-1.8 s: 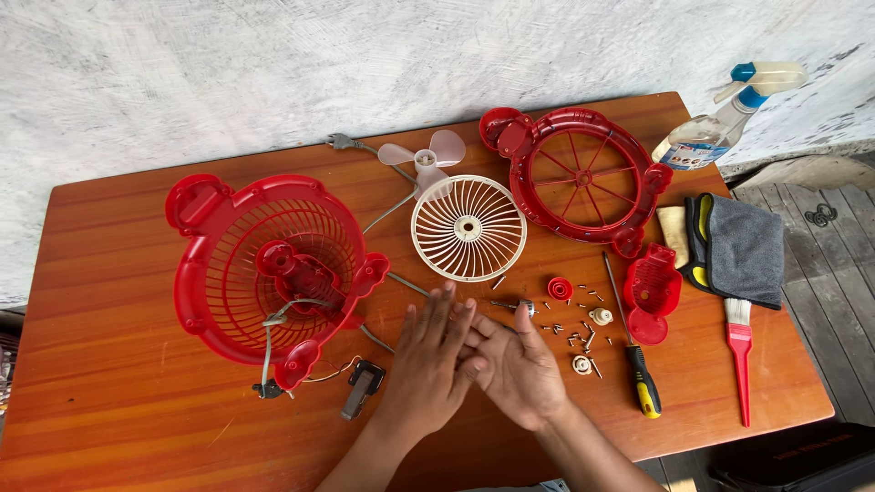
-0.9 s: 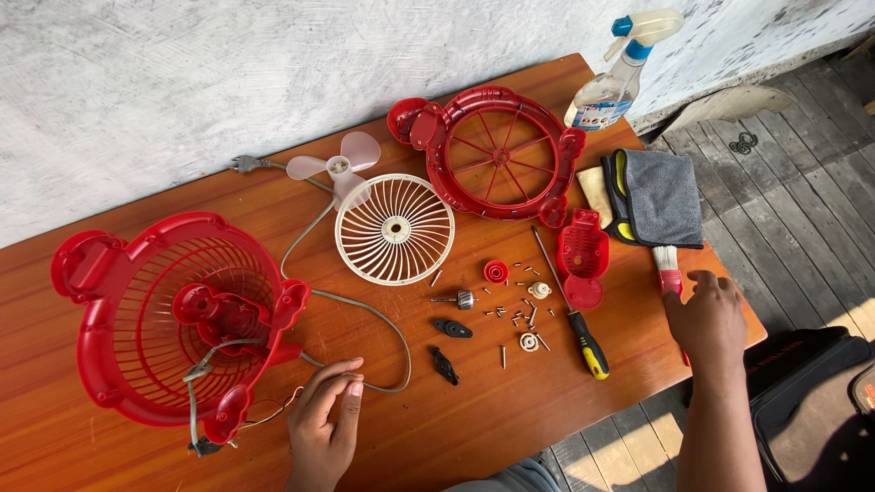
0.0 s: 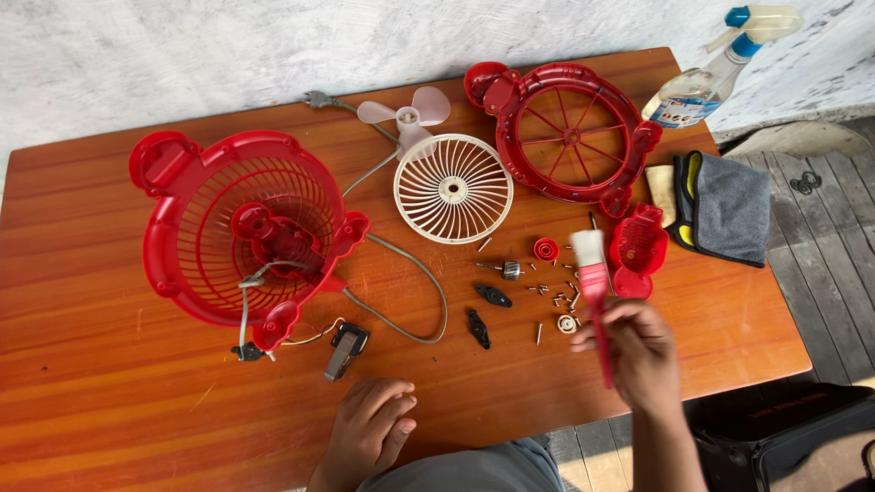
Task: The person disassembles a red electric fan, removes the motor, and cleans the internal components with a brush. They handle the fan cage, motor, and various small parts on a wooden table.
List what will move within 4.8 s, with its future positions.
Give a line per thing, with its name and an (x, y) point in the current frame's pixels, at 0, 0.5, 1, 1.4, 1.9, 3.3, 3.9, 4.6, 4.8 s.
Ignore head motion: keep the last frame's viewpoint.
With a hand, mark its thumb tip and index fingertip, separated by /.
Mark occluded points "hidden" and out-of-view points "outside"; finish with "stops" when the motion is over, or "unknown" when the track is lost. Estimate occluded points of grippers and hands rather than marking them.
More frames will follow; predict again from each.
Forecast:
red-handled paintbrush: (596, 301) (535, 342) (557, 337) (496, 358) (457, 347) (465, 297) (449, 310) (473, 290) (471, 290)
metal fan motor stator with coil: (346, 350) (345, 355) (381, 337) (414, 311) (408, 306) (392, 304) (392, 324) (386, 324) (383, 320)
left hand: (413, 419)/(408, 404) (349, 378)/(319, 359) (374, 363)/(368, 341) (406, 337)/(402, 308) (398, 327)/(396, 303) (390, 331)/(380, 306) (380, 342)/(381, 320) (371, 347)/(369, 322) (375, 344)/(367, 321)
right hand: (610, 321)/(606, 312) (547, 357)/(530, 344) (571, 343)/(554, 329) (495, 362)/(493, 349) (464, 359)/(464, 346) (471, 305)/(470, 293) (452, 317)/(449, 307) (476, 294)/(470, 280) (474, 296)/(472, 284)

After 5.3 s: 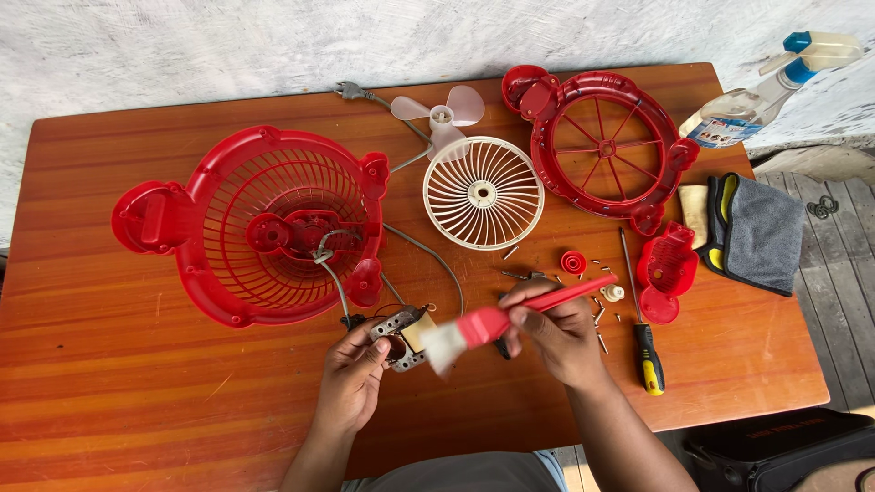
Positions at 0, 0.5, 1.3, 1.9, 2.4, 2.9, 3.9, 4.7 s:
red-handled paintbrush: (513, 314) (493, 315) (473, 353) (501, 330) (496, 323) (458, 364) (482, 330) (485, 356)
metal fan motor stator with coil: (405, 338) (403, 329) (405, 319) (403, 321) (399, 338) (407, 345) (399, 370) (391, 362)
left hand: (384, 339)/(393, 321) (382, 334)/(390, 318) (398, 328)/(396, 318) (385, 325)/(390, 320) (404, 347)/(398, 332) (417, 357)/(407, 335) (378, 406)/(385, 357) (398, 388)/(362, 364)
right hand: (517, 311)/(506, 300) (494, 317)/(484, 305) (463, 353)/(462, 341) (493, 324)/(493, 316) (491, 328)/(489, 315) (455, 370)/(450, 358) (479, 332)/(473, 324) (476, 354)/(476, 343)

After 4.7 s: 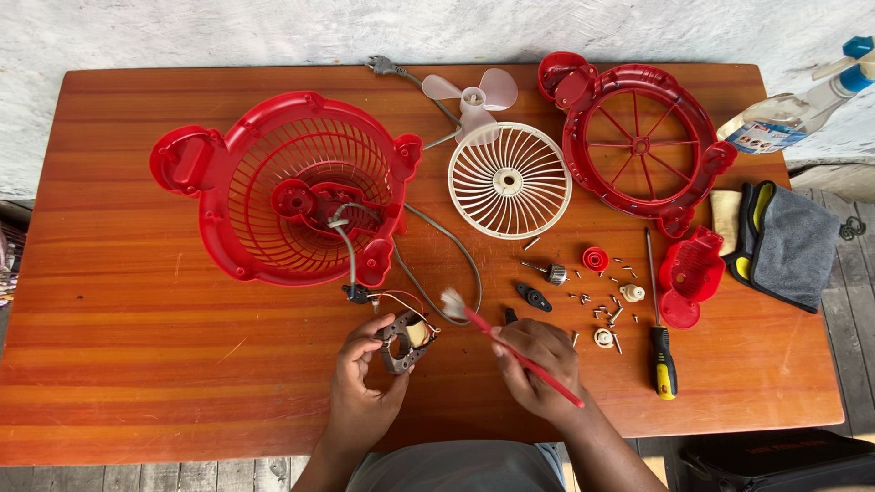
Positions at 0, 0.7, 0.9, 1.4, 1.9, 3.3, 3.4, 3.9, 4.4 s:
red-handled paintbrush: (503, 343) (456, 353) (459, 347) (452, 383) (488, 338) (669, 343) (643, 335) (441, 252) (378, 197)
metal fan motor stator with coil: (406, 340) (408, 334) (404, 334) (400, 329) (396, 333) (344, 323) (339, 335) (323, 342) (258, 313)
red fan cage housing: (302, 190) (302, 190) (302, 190) (302, 190) (302, 190) (309, 194) (305, 196) (302, 199) (252, 176)
left hand: (410, 367)/(378, 339) (410, 362)/(368, 321) (412, 362)/(363, 316) (414, 363)/(351, 312) (403, 358)/(354, 317) (355, 344)/(318, 309) (354, 352)/(314, 318) (334, 362)/(280, 326) (277, 326)/(212, 324)
right hand: (494, 340)/(496, 329) (456, 356)/(447, 338) (457, 356)/(453, 344) (450, 391)/(442, 378) (486, 345)/(484, 337) (671, 332)/(655, 333) (643, 320)/(628, 318) (404, 210)/(403, 218) (353, 177)/(353, 183)

